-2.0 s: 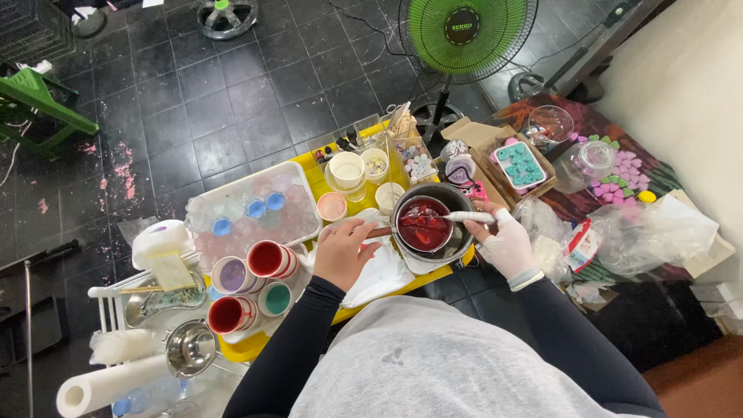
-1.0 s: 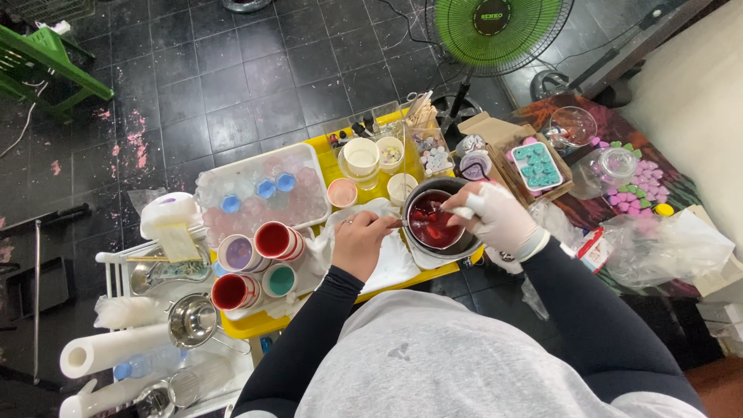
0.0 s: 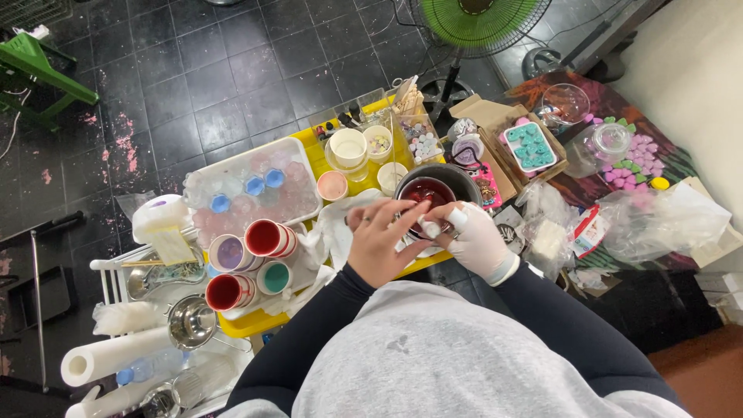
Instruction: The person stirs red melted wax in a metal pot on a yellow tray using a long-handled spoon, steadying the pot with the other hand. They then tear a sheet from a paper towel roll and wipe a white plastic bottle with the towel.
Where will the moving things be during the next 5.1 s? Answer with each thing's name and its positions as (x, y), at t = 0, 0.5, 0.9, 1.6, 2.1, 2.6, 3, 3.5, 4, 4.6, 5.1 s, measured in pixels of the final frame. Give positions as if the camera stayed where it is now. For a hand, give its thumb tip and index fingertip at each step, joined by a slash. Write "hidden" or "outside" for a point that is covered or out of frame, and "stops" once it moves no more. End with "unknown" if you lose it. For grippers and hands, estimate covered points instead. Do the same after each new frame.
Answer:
long metal spoon with white handle: (427, 225) (412, 208) (410, 206) (412, 207) (412, 208) (426, 214) (435, 209) (451, 179) (458, 187) (465, 186) (454, 189)
left hand: (428, 242)/(427, 205) (409, 217)/(405, 204) (403, 218)/(399, 203) (404, 221)/(402, 205) (405, 221)/(402, 206) (423, 225)/(426, 211) (414, 227)/(399, 198) (374, 226)/(389, 212) stops
right hand: (426, 229)/(431, 219) (473, 251)/(486, 249) (467, 246)/(465, 251) (473, 244)/(462, 259) (470, 246)/(461, 263) (472, 226)/(479, 207) (431, 216)/(430, 205) (469, 186)/(464, 177) (475, 190)/(478, 185) (485, 188)/(485, 184) (467, 198)/(465, 188)

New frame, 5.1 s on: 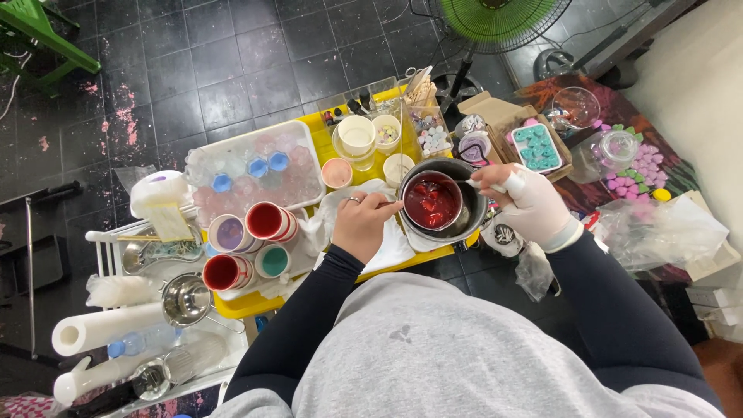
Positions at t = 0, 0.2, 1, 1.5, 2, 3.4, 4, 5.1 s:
long metal spoon with white handle: (471, 183) (469, 204) (468, 195) (468, 209) (445, 201) (450, 206) stops
left hand: (380, 215)/(401, 205) (381, 214)/(401, 205) (383, 212)/(401, 203) (382, 211)/(400, 203) (384, 211)/(398, 198) (380, 210)/(378, 203) stops
right hand: (484, 192)/(482, 182) (481, 210)/(475, 201) (487, 204)/(476, 196) (479, 221)/(477, 211) (455, 208)/(444, 201) (455, 211)/(455, 205) (458, 217)/(460, 212) (460, 216)/(457, 210)

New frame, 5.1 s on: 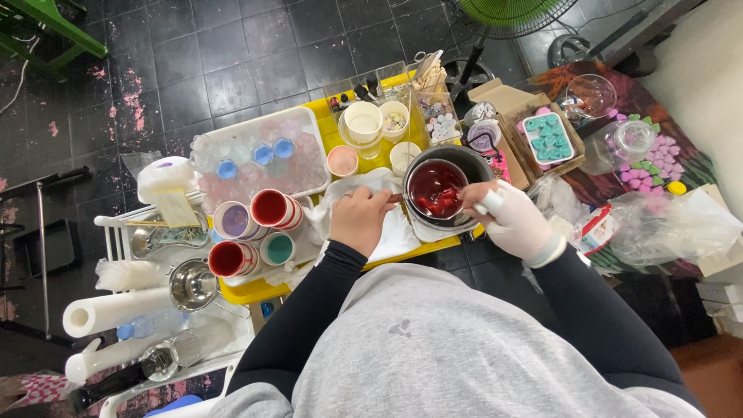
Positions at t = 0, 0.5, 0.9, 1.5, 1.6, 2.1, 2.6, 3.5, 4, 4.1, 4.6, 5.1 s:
long metal spoon with white handle: (464, 201) (452, 206) (438, 220) (439, 217) (442, 209) (442, 215) (450, 217) (442, 201) (443, 219) (437, 214) (465, 210) (447, 196)
right hand: (469, 211)/(466, 204) (458, 215)/(452, 211) (448, 237)/(446, 236) (448, 231)/(440, 227) (447, 220)/(441, 216) (446, 227)/(443, 225) (448, 229)/(449, 225) (442, 212)/(439, 208) (444, 233)/(444, 229) (444, 226)/(437, 223) (469, 213)/(471, 208) (448, 205)/(447, 197)

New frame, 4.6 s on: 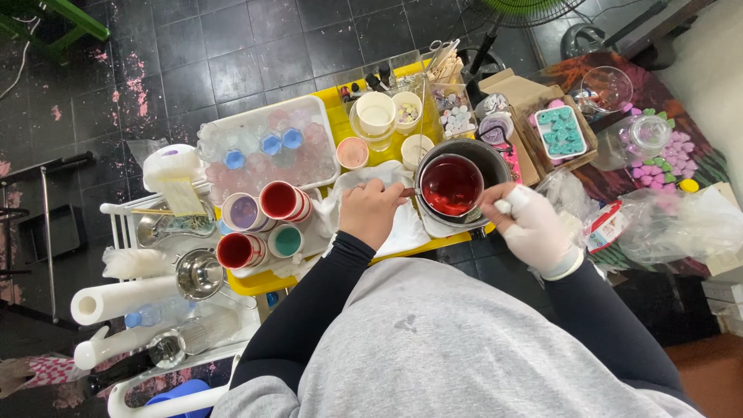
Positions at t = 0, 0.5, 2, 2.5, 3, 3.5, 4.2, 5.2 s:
long metal spoon with white handle: (478, 206) (460, 191) (472, 186) (457, 210) (473, 213) (482, 202) (476, 189) (468, 216)
right hand: (482, 209)/(484, 203) (460, 200)/(460, 192) (470, 193)/(476, 187) (454, 221)/(455, 216) (474, 223)/(473, 215) (485, 205)/(490, 201) (480, 200)/(482, 194) (468, 227)/(473, 222)

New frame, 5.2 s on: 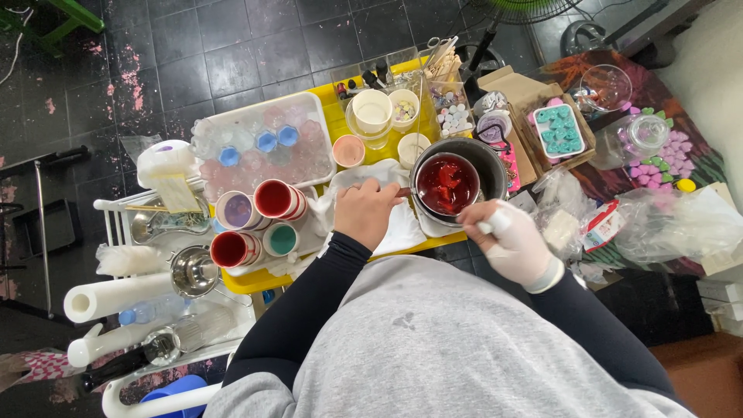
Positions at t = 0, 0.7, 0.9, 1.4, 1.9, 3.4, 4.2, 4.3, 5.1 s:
long metal spoon with white handle: (466, 216) (459, 217) (451, 210) (482, 192) (462, 171) (476, 167) (487, 177) (488, 181) (525, 184)
right hand: (466, 227)/(470, 222) (456, 229)/(461, 222) (446, 220)/(448, 210) (485, 202)/(499, 186) (462, 181)/(467, 168) (475, 167)/(474, 160) (499, 171)/(504, 160) (507, 174)/(515, 164) (549, 187)/(566, 176)

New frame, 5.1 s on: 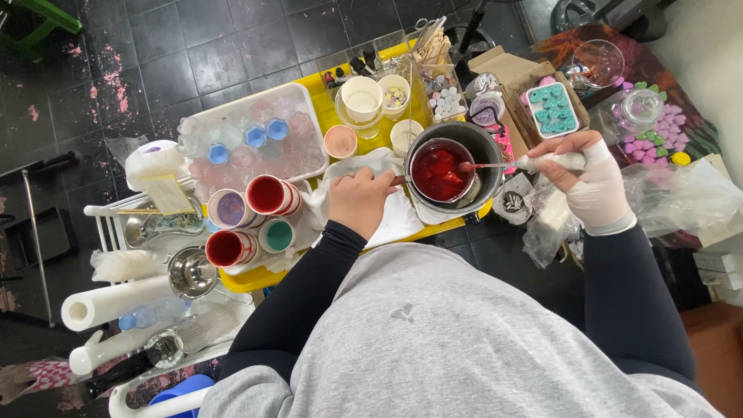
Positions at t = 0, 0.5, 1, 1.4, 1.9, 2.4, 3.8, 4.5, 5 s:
long metal spoon with white handle: (519, 164) (487, 153) (498, 147) (501, 138) (495, 143) (502, 157) (497, 158) (493, 139) (501, 143)
right hand: (543, 165)/(560, 153) (510, 129)/(514, 127) (514, 123)/(519, 115) (521, 112)/(530, 107) (517, 144)/(529, 132) (517, 154)/(523, 146) (501, 161)/(505, 155) (514, 133)/(525, 129) (524, 133)/(535, 129)

